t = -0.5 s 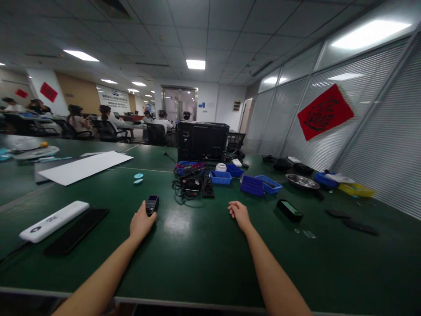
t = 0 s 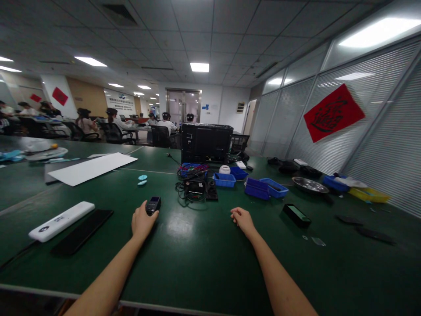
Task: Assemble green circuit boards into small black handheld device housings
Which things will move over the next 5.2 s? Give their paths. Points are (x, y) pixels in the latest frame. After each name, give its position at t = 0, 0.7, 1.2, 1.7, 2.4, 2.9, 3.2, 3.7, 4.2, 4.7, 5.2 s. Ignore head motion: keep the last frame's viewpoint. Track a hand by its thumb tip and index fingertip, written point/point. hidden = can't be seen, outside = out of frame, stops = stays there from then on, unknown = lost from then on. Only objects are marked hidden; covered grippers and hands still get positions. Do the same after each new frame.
black handheld device housing: (153, 207) (175, 213) (201, 215) (225, 214) (249, 213) (265, 199) (240, 206) (232, 220) (236, 219) (237, 226) (237, 226)
green circuit board: hidden hidden hidden hidden hidden hidden (264, 211) (264, 211) (261, 208) (253, 210) (253, 209)
left hand: (156, 210)/(146, 201) (176, 218)/(172, 207) (204, 222)/(198, 208) (229, 226)/(222, 208) (219, 220)/(218, 209) (219, 220)/(219, 210) (219, 221)/(219, 210) (222, 224)/(222, 209) (229, 228)/(226, 204) (229, 229)/(230, 214) (229, 230)/(230, 214)
right hand: (233, 213)/(231, 213) (231, 214)/(227, 214) (228, 216)/(224, 216) (231, 210)/(230, 208) (249, 217)/(255, 216) (262, 204)/(270, 202) (246, 203)/(244, 208) (244, 213)/(242, 224) (261, 211)/(269, 206) (261, 209)/(258, 212) (254, 214)/(259, 211)

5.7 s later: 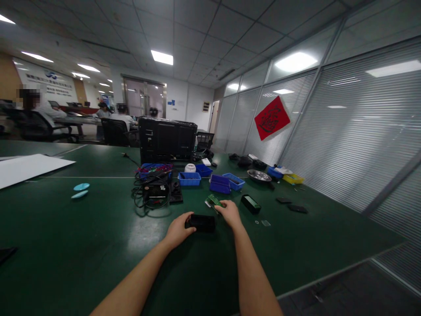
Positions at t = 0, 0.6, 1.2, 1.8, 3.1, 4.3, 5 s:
black handheld device housing: (201, 223) (201, 225) (200, 225) (200, 224) (198, 219) (202, 209) (191, 209)
green circuit board: (214, 202) (204, 211) (203, 213) (202, 215) (198, 217) hidden hidden
left hand: (193, 230)/(194, 213) (194, 230)/(194, 214) (193, 230)/(193, 214) (194, 230)/(193, 214) (187, 225)/(190, 211) (187, 220)/(186, 207) (184, 224)/(193, 213)
right hand: (215, 206)/(218, 202) (211, 217)/(208, 209) (209, 220)/(205, 211) (207, 223)/(204, 211) (204, 221)/(203, 213) (203, 217)/(207, 206) (192, 222)/(194, 212)

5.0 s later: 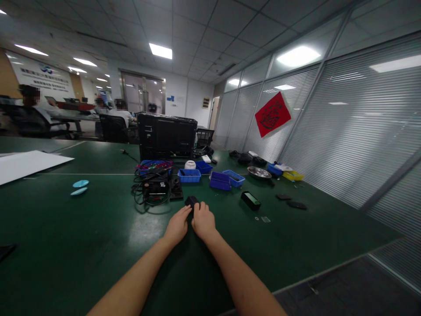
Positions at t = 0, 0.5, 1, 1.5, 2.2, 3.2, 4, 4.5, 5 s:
black handheld device housing: (191, 205) (184, 208) (179, 208) (165, 215) (112, 217) (83, 219) (122, 220) (150, 220) (178, 217)
left hand: (184, 221)/(193, 209) (186, 210)/(181, 201) (181, 216)/(175, 202) (167, 224)/(160, 208) (116, 222)/(103, 211) (66, 218)/(73, 216) (114, 221)/(118, 215) (144, 222)/(148, 212) (173, 218)/(175, 211)
right hand: (192, 218)/(194, 209) (193, 210)/(189, 205) (202, 214)/(199, 214) (201, 215)/(199, 216) (201, 215)/(198, 216) (201, 215)/(198, 216) (198, 216)/(195, 219) stops

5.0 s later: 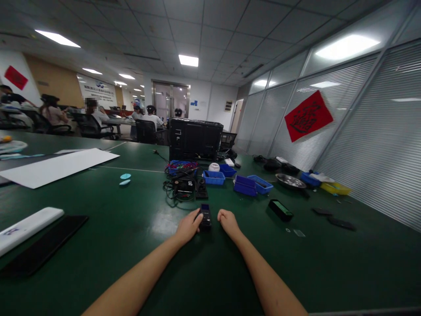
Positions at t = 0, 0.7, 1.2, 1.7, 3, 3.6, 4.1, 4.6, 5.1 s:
black handheld device housing: (205, 216) (233, 212) (251, 206) (238, 203) (220, 219) (218, 219) (222, 224) stops
green circuit board: hidden hidden (246, 213) hidden (244, 210) (238, 211) (240, 208) (240, 209) (228, 207)
left hand: (201, 215)/(202, 210) (216, 227)/(219, 219) (213, 225)/(216, 216) (214, 224)/(217, 216) (214, 227)/(218, 215) (214, 226)/(216, 220) (214, 227)/(217, 215) (214, 231)/(214, 212) (214, 230)/(213, 213)
right hand: (222, 218)/(218, 221) (232, 214)/(236, 212) (249, 207)/(255, 207) (243, 199)/(238, 198) (249, 210)/(248, 212) (243, 209)/(243, 210) (243, 212)/(245, 206) (244, 214)/(247, 208) (235, 214)/(231, 204)

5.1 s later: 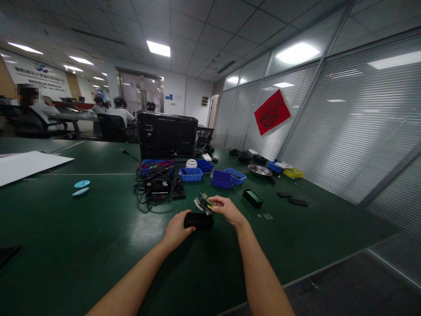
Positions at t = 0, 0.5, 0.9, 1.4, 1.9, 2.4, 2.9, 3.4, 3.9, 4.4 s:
black handheld device housing: (199, 221) (199, 222) (199, 221) (200, 218) (204, 211) (201, 208) (199, 207) (192, 207) (190, 210) (179, 217)
green circuit board: (205, 204) (201, 210) (201, 213) (199, 216) (204, 207) (201, 206) hidden hidden hidden hidden
left hand: (192, 229)/(191, 211) (192, 228)/(191, 212) (192, 228)/(191, 212) (191, 227)/(190, 208) (189, 223)/(187, 208) (189, 223)/(189, 211) (190, 223)/(193, 218) (185, 218)/(187, 210) (180, 218)/(184, 209) (180, 223)/(175, 209)
right hand: (212, 209)/(208, 200) (207, 216)/(203, 208) (206, 220)/(203, 210) (204, 221)/(201, 207) (205, 214)/(209, 208) (201, 216)/(206, 205) (202, 212)/(203, 201) (197, 213)/(196, 202) (195, 212)/(193, 207) (184, 217)/(182, 216)

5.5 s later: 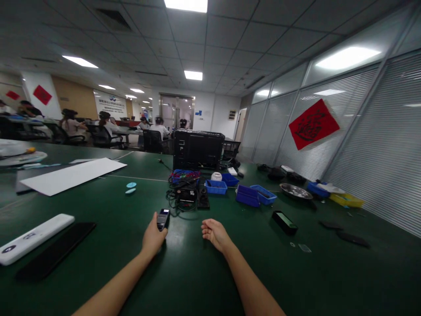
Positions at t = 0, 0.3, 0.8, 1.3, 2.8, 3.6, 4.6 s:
black handheld device housing: (162, 219) (130, 217) (130, 216) (171, 225) (212, 226) (202, 228) (217, 229)
left hand: (165, 228)/(156, 213) (134, 222)/(119, 210) (133, 218)/(120, 212) (172, 233)/(167, 219) (205, 242)/(211, 228) (200, 224)/(198, 217) (203, 229)/(201, 221)
right hand: (205, 221)/(205, 223) (203, 222)/(203, 225) (204, 222)/(203, 224) (203, 222)/(203, 225) (213, 219)/(215, 220) (205, 227)/(205, 215) (215, 221)/(216, 218)

